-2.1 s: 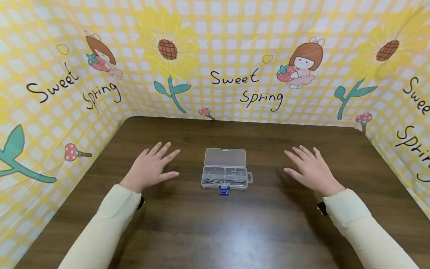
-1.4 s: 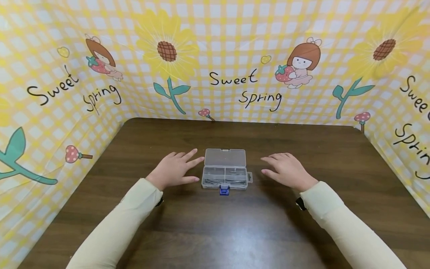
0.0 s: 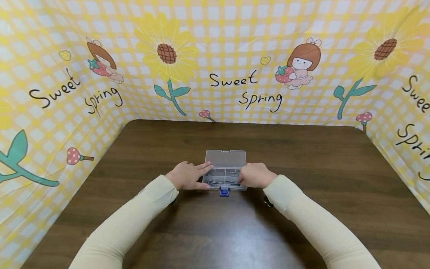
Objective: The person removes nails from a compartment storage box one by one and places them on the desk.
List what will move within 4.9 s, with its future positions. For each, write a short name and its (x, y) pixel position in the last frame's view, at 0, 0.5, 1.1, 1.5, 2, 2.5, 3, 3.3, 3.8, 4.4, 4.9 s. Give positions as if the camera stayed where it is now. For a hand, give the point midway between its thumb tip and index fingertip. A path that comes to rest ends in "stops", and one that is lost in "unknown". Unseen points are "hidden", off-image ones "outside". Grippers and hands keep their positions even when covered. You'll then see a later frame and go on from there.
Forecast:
thin silver nail: hidden hidden hidden (241, 172) (258, 169) (269, 168) (270, 171) stops
right hand: (238, 184) (238, 180) (238, 180) (241, 177) (257, 171) (269, 170) (269, 172) (270, 174) (272, 175) (268, 175) (254, 168)

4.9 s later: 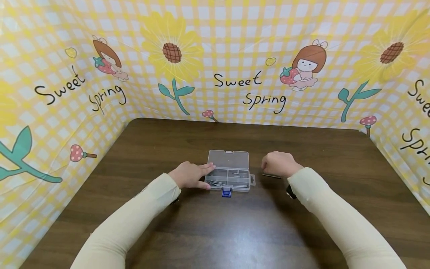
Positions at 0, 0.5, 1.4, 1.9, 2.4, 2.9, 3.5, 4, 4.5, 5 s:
thin silver nail: hidden hidden hidden hidden hidden hidden hidden (248, 178) (266, 176) (273, 175)
right hand: (257, 169) (237, 177) (234, 182) (232, 182) (232, 180) (231, 181) (236, 178) (248, 175) (263, 174) (272, 177)

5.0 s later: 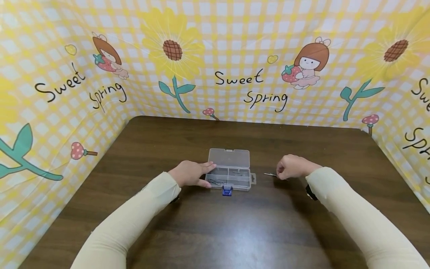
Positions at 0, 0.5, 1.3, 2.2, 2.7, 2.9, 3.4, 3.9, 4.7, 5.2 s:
right hand: (273, 176) (271, 177) (269, 179) (257, 173) (246, 173) (243, 175) (237, 177) (233, 184) (238, 181) (237, 180)

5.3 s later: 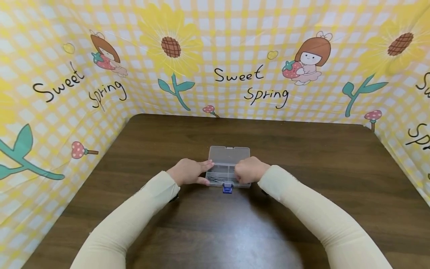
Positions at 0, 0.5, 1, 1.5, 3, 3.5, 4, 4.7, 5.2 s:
thin silver nail: hidden hidden hidden (240, 178) (272, 179) stops
right hand: (236, 177) (237, 178) (238, 175) (237, 178) (266, 180) stops

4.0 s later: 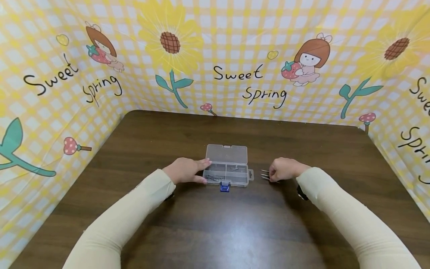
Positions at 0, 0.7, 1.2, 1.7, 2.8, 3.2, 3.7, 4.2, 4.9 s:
right hand: (265, 180) (266, 181) (263, 179) (257, 176) (231, 174) (230, 177) (229, 180) (232, 178) (231, 176)

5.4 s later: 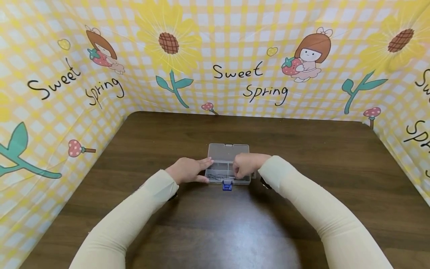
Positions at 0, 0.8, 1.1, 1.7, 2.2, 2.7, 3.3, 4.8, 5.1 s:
thin silver nail: (236, 177) (251, 177) (258, 177) (271, 174) (270, 180) (271, 184) stops
right hand: (233, 174) (248, 174) (256, 174) (268, 174) (269, 177) (268, 182) (267, 181) (243, 170) (237, 167)

